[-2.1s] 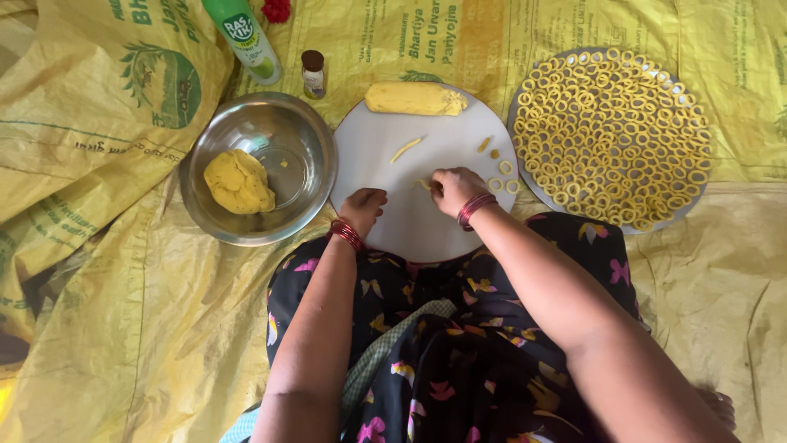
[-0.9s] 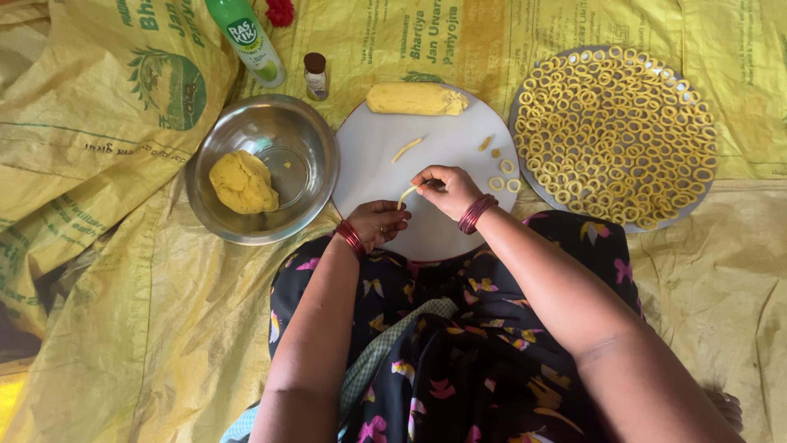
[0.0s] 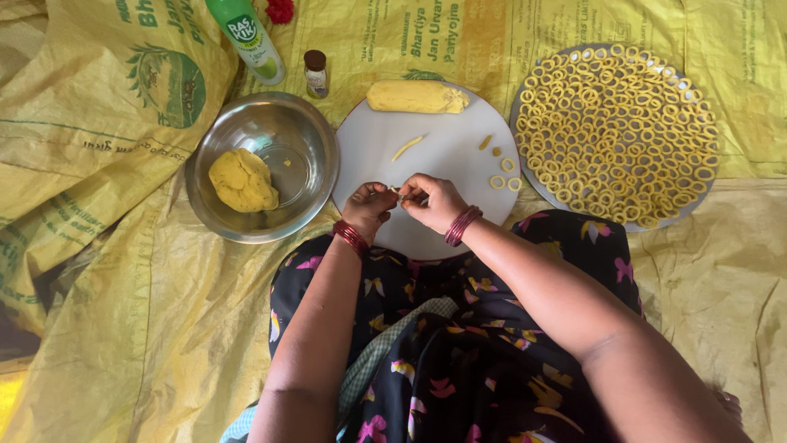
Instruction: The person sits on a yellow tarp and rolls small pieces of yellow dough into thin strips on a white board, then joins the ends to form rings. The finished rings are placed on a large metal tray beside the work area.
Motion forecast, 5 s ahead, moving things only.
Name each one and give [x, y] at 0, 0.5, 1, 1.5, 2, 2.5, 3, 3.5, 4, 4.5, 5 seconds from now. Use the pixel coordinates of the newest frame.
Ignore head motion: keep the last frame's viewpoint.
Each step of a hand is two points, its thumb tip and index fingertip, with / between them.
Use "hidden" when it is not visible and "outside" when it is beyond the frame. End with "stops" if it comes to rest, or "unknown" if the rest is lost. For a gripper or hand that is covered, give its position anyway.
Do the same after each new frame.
yellow dough strip shaped into a ring: [396, 192] [409, 197] [401, 194] [391, 191] [398, 191] [399, 194] [403, 196] [415, 207] [417, 203] [417, 219] [417, 219]
left hand: [393, 195]/[383, 189] [400, 208]/[398, 187] [398, 201]/[393, 180] [391, 196]/[389, 179] [393, 199]/[393, 176] [389, 196]/[395, 177] [397, 208]/[400, 181] [400, 214]/[413, 194] [409, 215]/[413, 194] [395, 214]/[392, 202] [407, 229]/[405, 216]
right hand: [403, 204]/[404, 194] [408, 202]/[411, 186] [418, 185]/[414, 189] [420, 191]/[417, 189] [421, 192]/[418, 188] [423, 193]/[418, 187] [425, 195]/[416, 182] [428, 208]/[411, 198] [421, 207]/[408, 202] [460, 221]/[439, 192] [462, 246]/[420, 208]

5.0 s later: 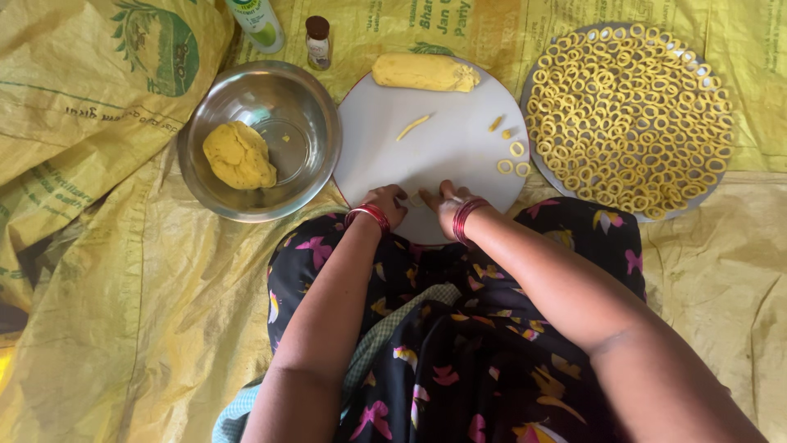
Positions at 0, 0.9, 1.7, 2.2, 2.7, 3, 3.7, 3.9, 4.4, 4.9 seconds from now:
yellow dough strip shaped into a ring: [416, 201] [416, 192] [421, 191] [422, 184] [407, 180] [409, 181] [411, 186] stops
left hand: [405, 210]/[403, 197] [409, 217]/[405, 188] [409, 218]/[411, 189] [401, 203]/[401, 189] [402, 186]/[406, 180] [398, 180]/[403, 179] [401, 186]/[407, 185] [404, 190]/[410, 187] [398, 184]/[409, 185] [397, 181]/[407, 183]
right hand: [462, 229]/[420, 189] [450, 209]/[418, 183] [448, 206]/[420, 187] [417, 188]/[424, 186] [417, 177]/[416, 173] [416, 178]/[407, 172] [416, 173]/[407, 177] [414, 180]/[411, 183] stops

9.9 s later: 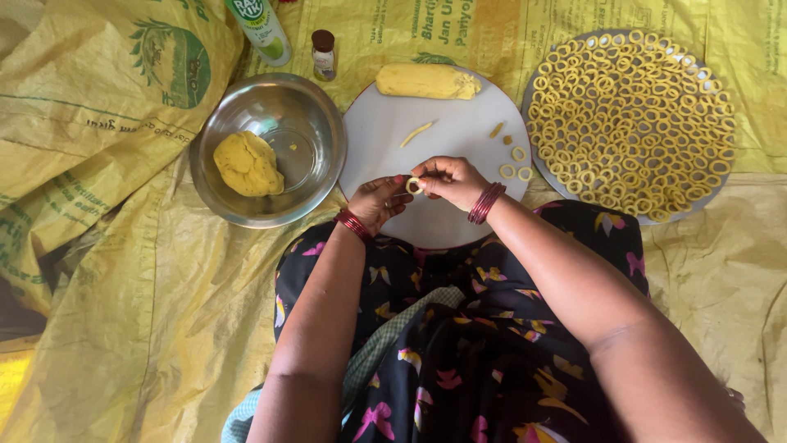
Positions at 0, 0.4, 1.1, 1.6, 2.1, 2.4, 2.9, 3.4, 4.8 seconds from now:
right hand: [422, 184]/[416, 176] [421, 185]/[413, 179] [421, 186]/[412, 177] [424, 183]/[415, 174] [419, 186]/[413, 179] [417, 190]/[412, 184] [420, 188]/[414, 173] [418, 190]/[413, 172] [424, 184]/[414, 159]

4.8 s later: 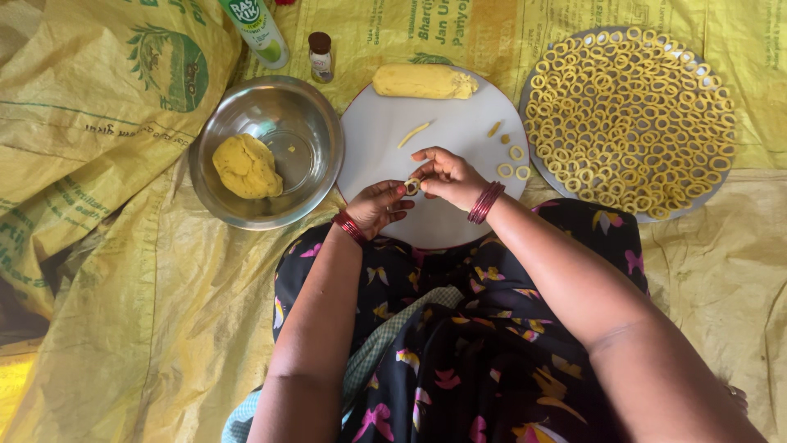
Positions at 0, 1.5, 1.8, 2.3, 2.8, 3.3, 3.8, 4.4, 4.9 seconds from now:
yellow dough strip shaped into a ring: [412, 186] [413, 190] [413, 193] [413, 191] [411, 195] [409, 191] [536, 111] [636, 124] [545, 134]
left hand: [401, 189]/[407, 187] [403, 187]/[410, 190] [397, 179]/[411, 188] [399, 189]/[411, 189] [402, 190]/[410, 189] [400, 188]/[406, 187] [397, 187]/[401, 181] [396, 172]/[402, 172] [418, 145]/[423, 148]
right hand: [422, 185]/[412, 160] [421, 185]/[411, 166] [419, 189]/[409, 179] [419, 189]/[406, 176] [418, 186]/[412, 183] [414, 197]/[406, 178] [537, 118]/[549, 90] [640, 124]/[652, 112] [549, 132]/[561, 118]

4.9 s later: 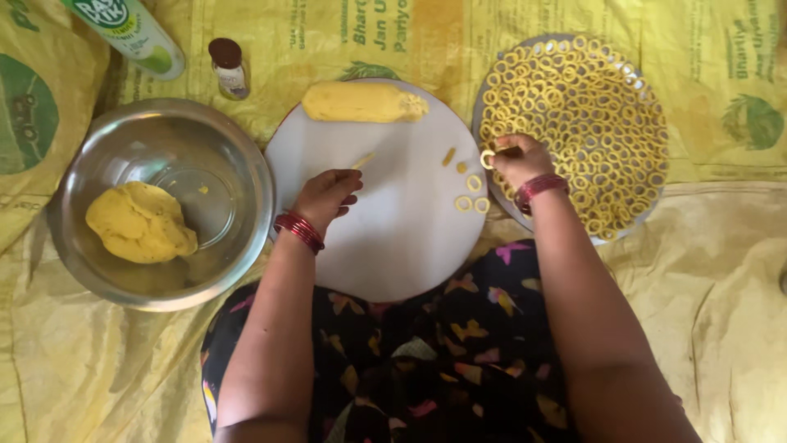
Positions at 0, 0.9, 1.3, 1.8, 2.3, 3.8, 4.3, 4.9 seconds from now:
yellow dough strip shaped into a ring: [488, 160] [467, 166] hidden hidden hidden [496, 172] stops
tiny round dough piece: [461, 167] hidden hidden [459, 147] hidden hidden hidden hidden
left hand: [357, 175]/[358, 175] [358, 163]/[364, 161] [360, 164]/[366, 162] [360, 162]/[366, 160] [359, 159]/[366, 157] [357, 186]/[359, 181] [331, 207]/[337, 214] [318, 196]/[304, 193]
right hand: [489, 155]/[497, 139] [483, 177]/[481, 165] [473, 167]/[468, 161] [479, 152]/[473, 147] [500, 153]/[478, 140] [408, 213]/[405, 163] [626, 185]/[653, 150] [603, 275]/[602, 238]

